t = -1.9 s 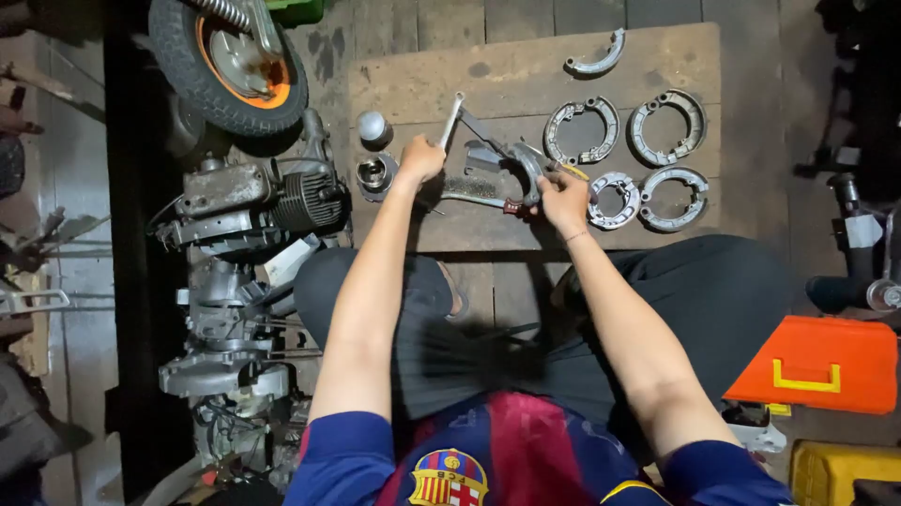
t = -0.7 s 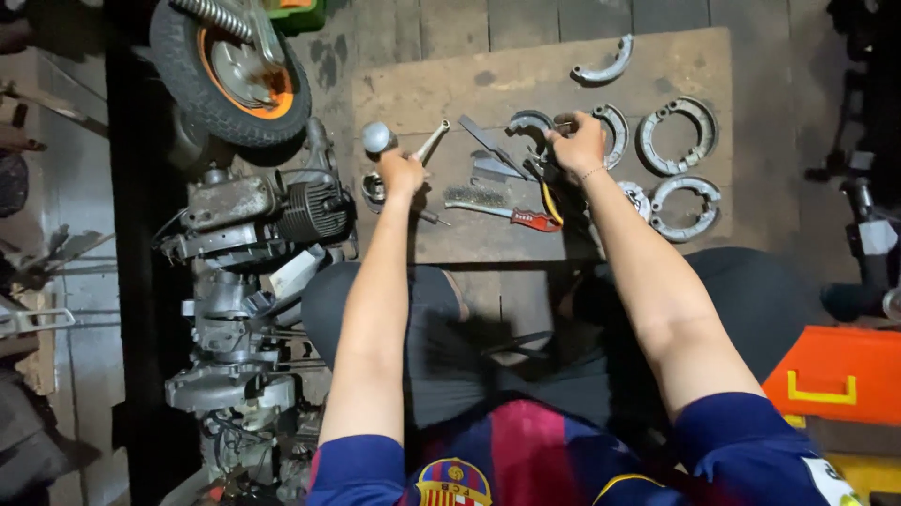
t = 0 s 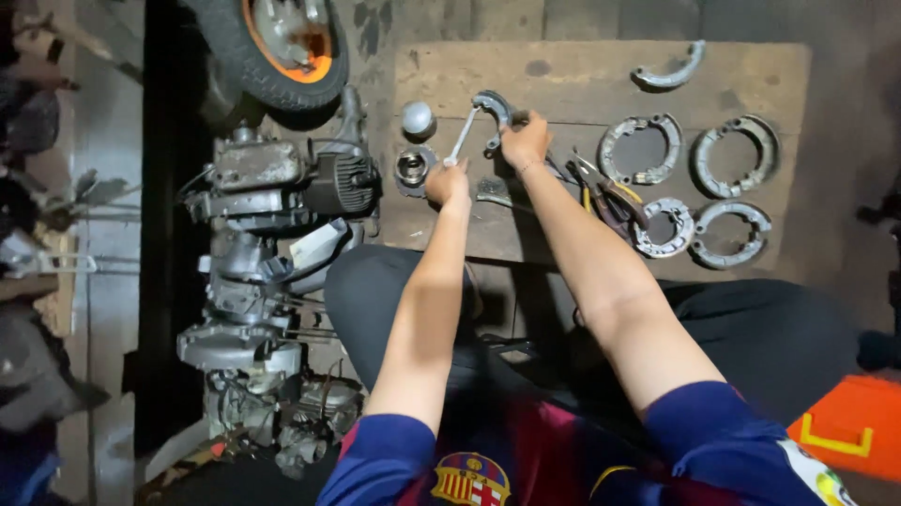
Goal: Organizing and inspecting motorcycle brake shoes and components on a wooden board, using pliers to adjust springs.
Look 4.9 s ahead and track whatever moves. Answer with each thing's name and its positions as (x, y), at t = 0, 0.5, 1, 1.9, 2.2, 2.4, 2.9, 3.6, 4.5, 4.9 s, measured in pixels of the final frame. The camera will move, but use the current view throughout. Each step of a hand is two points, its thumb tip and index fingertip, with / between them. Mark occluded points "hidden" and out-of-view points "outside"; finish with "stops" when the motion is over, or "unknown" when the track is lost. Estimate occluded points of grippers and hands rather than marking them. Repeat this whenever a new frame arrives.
silver combination wrench: (462, 136) (475, 128) (481, 124) (483, 139) stops
red-handled wire brush: (501, 200) (501, 200) (557, 209) (520, 216) (521, 218) (527, 218) (558, 246) stops
brown-handled combination pliers: (617, 198) (617, 198) (617, 198) (617, 198) (617, 198) (617, 198) (628, 195) (617, 210) (709, 216) (668, 201)
small metal spring: hidden hidden hidden hidden hidden hidden hidden (589, 144) (580, 119) (600, 126)
left hand: (447, 159)/(452, 157) (458, 155)/(452, 151) (491, 143)/(474, 138) (464, 84)/(456, 69) (473, 93)/(461, 84) (498, 128)/(493, 114) (525, 173)/(511, 169) (591, 146)/(589, 139) (570, 123)/(568, 116) (593, 129)/(589, 116)
right hand: (505, 124)/(514, 119) (526, 135)/(525, 121) (574, 217)/(583, 203) (519, 245)/(521, 236) (527, 241)/(530, 231) (526, 242)/(533, 231) (590, 214)/(601, 204) (619, 201)/(640, 192) (661, 233)/(655, 214) (632, 256)/(619, 226)

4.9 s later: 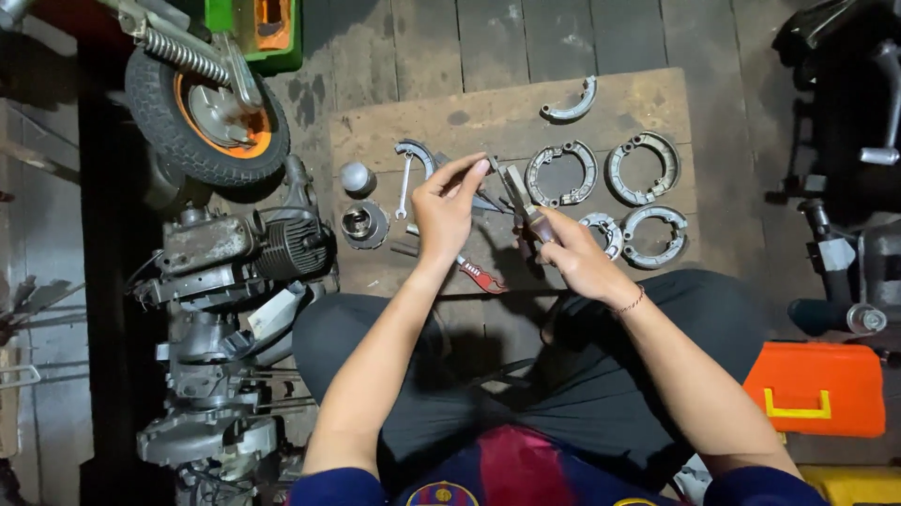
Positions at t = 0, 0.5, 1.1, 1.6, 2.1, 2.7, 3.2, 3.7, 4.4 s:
small metal spring: (491, 162) (494, 165) (504, 170) (502, 169) (505, 174) (516, 169) (511, 169) (510, 172) (498, 178)
left hand: (486, 165)/(481, 155) (487, 165)/(488, 156) (498, 172)/(503, 165) (495, 171)/(498, 164) (499, 177)/(503, 167) (509, 186)/(505, 161) (510, 184)/(507, 161) (509, 183)/(510, 162) (495, 185)/(511, 173)
right hand: (546, 269)/(530, 244) (549, 268)/(547, 254) (552, 271)/(548, 262) (554, 266)/(554, 261) (549, 259)/(557, 258) (542, 254)/(537, 250) (530, 258)/(530, 253) (515, 253)/(523, 256) (537, 238)/(541, 212)

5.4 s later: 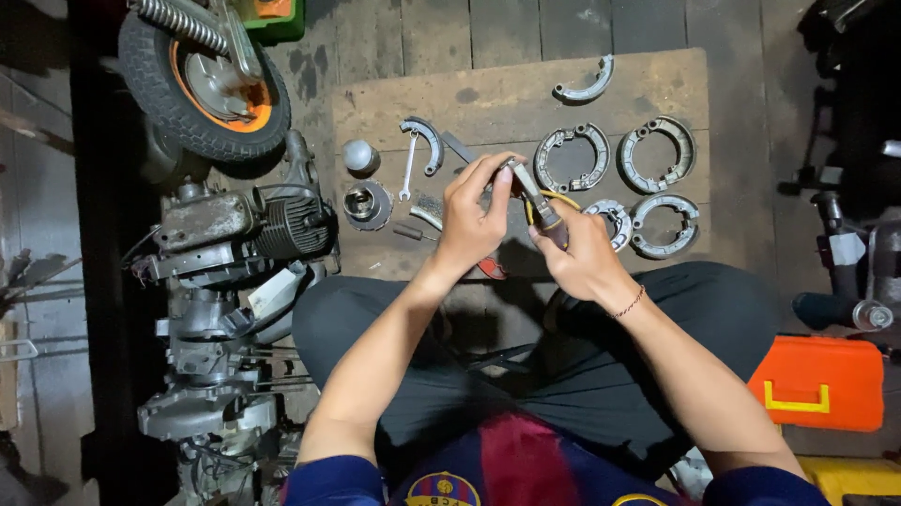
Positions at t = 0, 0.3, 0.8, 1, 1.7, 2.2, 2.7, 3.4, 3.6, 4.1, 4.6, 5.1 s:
brown-handled combination pliers: (543, 211) (540, 206) (600, 170) (622, 162) (625, 182) (599, 194) (579, 192) (571, 195) (569, 195) (566, 193) stops
yellow-handled pliers: (532, 201) (532, 201) (532, 201) (532, 201) (543, 210) (661, 324) hidden hidden hidden hidden (615, 262) (623, 252)
small metal spring: (510, 163) (506, 156) (584, 110) (621, 86) (636, 100) (600, 122) (555, 133) (548, 137) stops
left hand: (505, 171)/(526, 158) (504, 166)/(522, 150) (501, 164)/(501, 148) (519, 211)/(506, 201) (510, 176)/(519, 168) (509, 190)/(523, 166) (525, 199)/(543, 177) (526, 198)/(536, 172) (524, 196)/(531, 176) (526, 193)/(526, 188) (526, 192)/(522, 194) (531, 194)/(522, 197)
right hand: (534, 240)/(547, 239) (529, 230)/(539, 234) (576, 200)/(578, 210) (587, 190)/(591, 202) (604, 218)/(590, 222) (580, 228)/(566, 229) (563, 228)/(557, 231) (553, 228)/(568, 233) (550, 227)/(568, 232) (550, 224)/(562, 227) (542, 225)/(555, 229) (542, 223)/(556, 229)

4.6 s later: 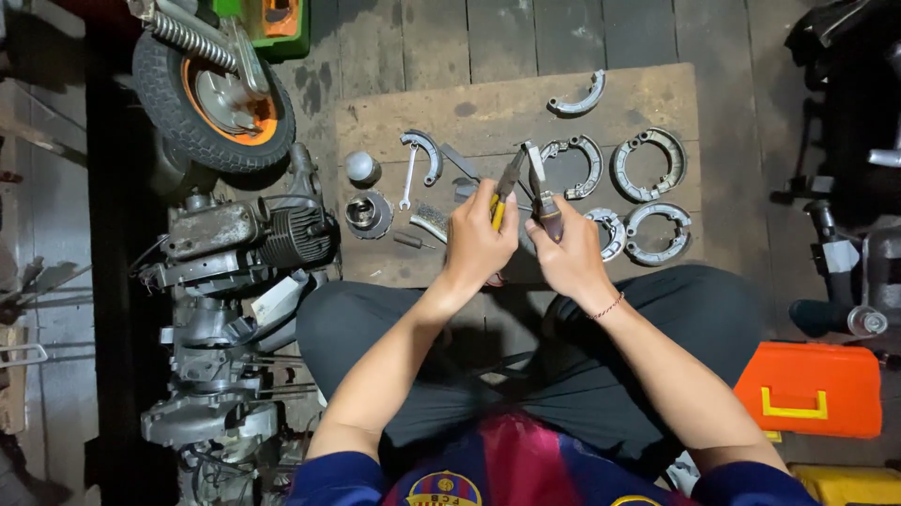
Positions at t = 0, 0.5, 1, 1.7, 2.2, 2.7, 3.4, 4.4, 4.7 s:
yellow-handled pliers: (504, 190) (507, 189) (506, 189) (501, 189) (496, 188) (495, 187) (498, 188) (477, 182) (479, 180)
left hand: (510, 196)/(507, 198) (515, 197)/(507, 201) (513, 196)/(512, 196) (510, 194)/(505, 199) (504, 190)/(497, 199) (501, 190)/(494, 196) (507, 193)/(500, 187) (476, 182)/(468, 179) (476, 180)/(470, 182)
right hand: (528, 228)/(540, 232) (527, 226)/(541, 231) (530, 223)/(541, 228) (525, 226)/(540, 235) (525, 228)/(544, 243) (529, 229)/(535, 248) (527, 223)/(541, 240) (539, 231)/(558, 239) (545, 232)/(561, 237)

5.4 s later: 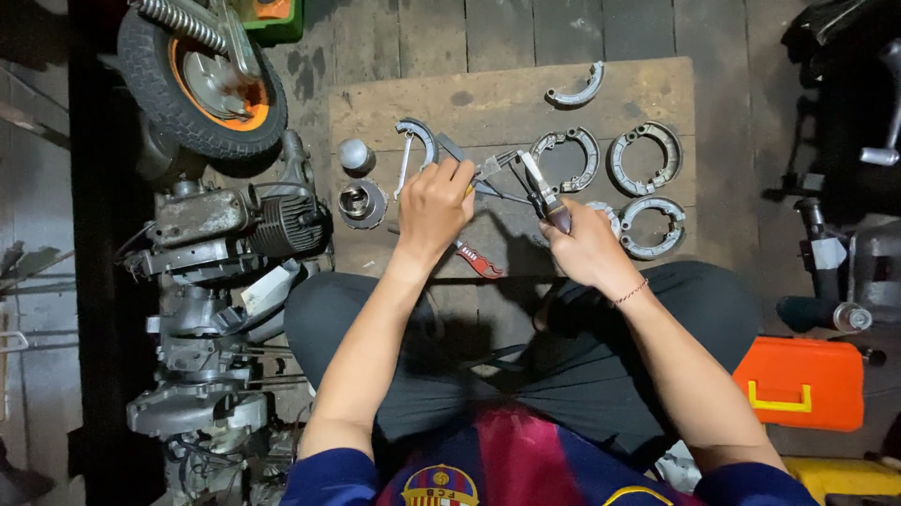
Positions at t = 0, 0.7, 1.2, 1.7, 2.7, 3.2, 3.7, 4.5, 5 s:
brown-handled combination pliers: (549, 201) (545, 216) (544, 225) (547, 222) (555, 217) (563, 215) (566, 214) (564, 211) (564, 207)
yellow-handled pliers: (480, 173) (487, 184) (494, 190) (500, 190) stops
small metal spring: (510, 155) (507, 176) (511, 182) (514, 183) (515, 170) stops
left hand: (466, 175)/(464, 185) (465, 183)/(468, 191) (468, 189)/(471, 192) (475, 190)/(477, 193) (474, 186)/(478, 192) stops
right hand: (545, 233)/(556, 241) (539, 249)/(548, 254) (539, 254)/(542, 258) (544, 247)/(547, 255) (555, 254)/(560, 246) (556, 255)/(561, 246) (566, 248)/(571, 238) (563, 249)/(570, 246) (559, 248)/(566, 253)

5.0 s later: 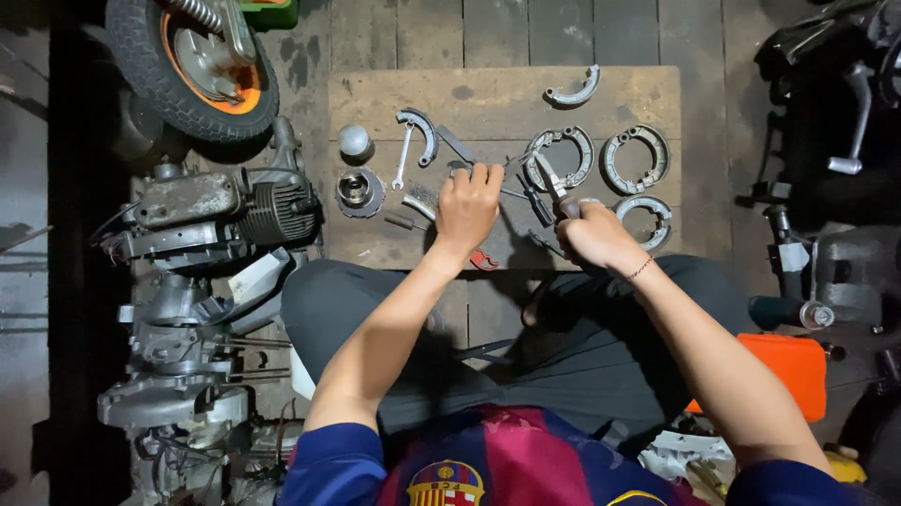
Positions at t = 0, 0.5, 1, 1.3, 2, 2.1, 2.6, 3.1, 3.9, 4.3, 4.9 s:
brown-handled combination pliers: (562, 197) (557, 195) (546, 190) (535, 187) (536, 189) (536, 189) (535, 189) (537, 191) (541, 197) (539, 209) (546, 223)
yellow-handled pliers: (504, 169) (503, 167) (500, 161) (489, 154) (492, 154) (492, 154) (492, 154) (492, 159) (492, 165) (491, 173) (493, 186)
small metal spring: (525, 157) (523, 154) (521, 143) (509, 137) (510, 139) (510, 138) (511, 138) (512, 140) (512, 150) (510, 163) (513, 183)
left hand: (485, 169)/(486, 178) (481, 168)/(484, 179) (473, 161)/(477, 181) (468, 152)/(470, 175) (470, 160)/(473, 173) (469, 160)/(472, 174) (469, 151)/(471, 173) (466, 160)/(470, 176) (474, 169)/(469, 172) (477, 171)/(467, 176) (480, 180)/(471, 187)
right hand: (556, 236)/(561, 242) (557, 225)/(559, 233) (549, 218)/(559, 216) (536, 216)/(536, 216) (538, 219)/(537, 222) (536, 220)/(535, 222) (532, 222)/(530, 225) (534, 221)/(532, 226) (534, 234)/(534, 243) (536, 239)/(533, 246) (544, 251)/(543, 255)

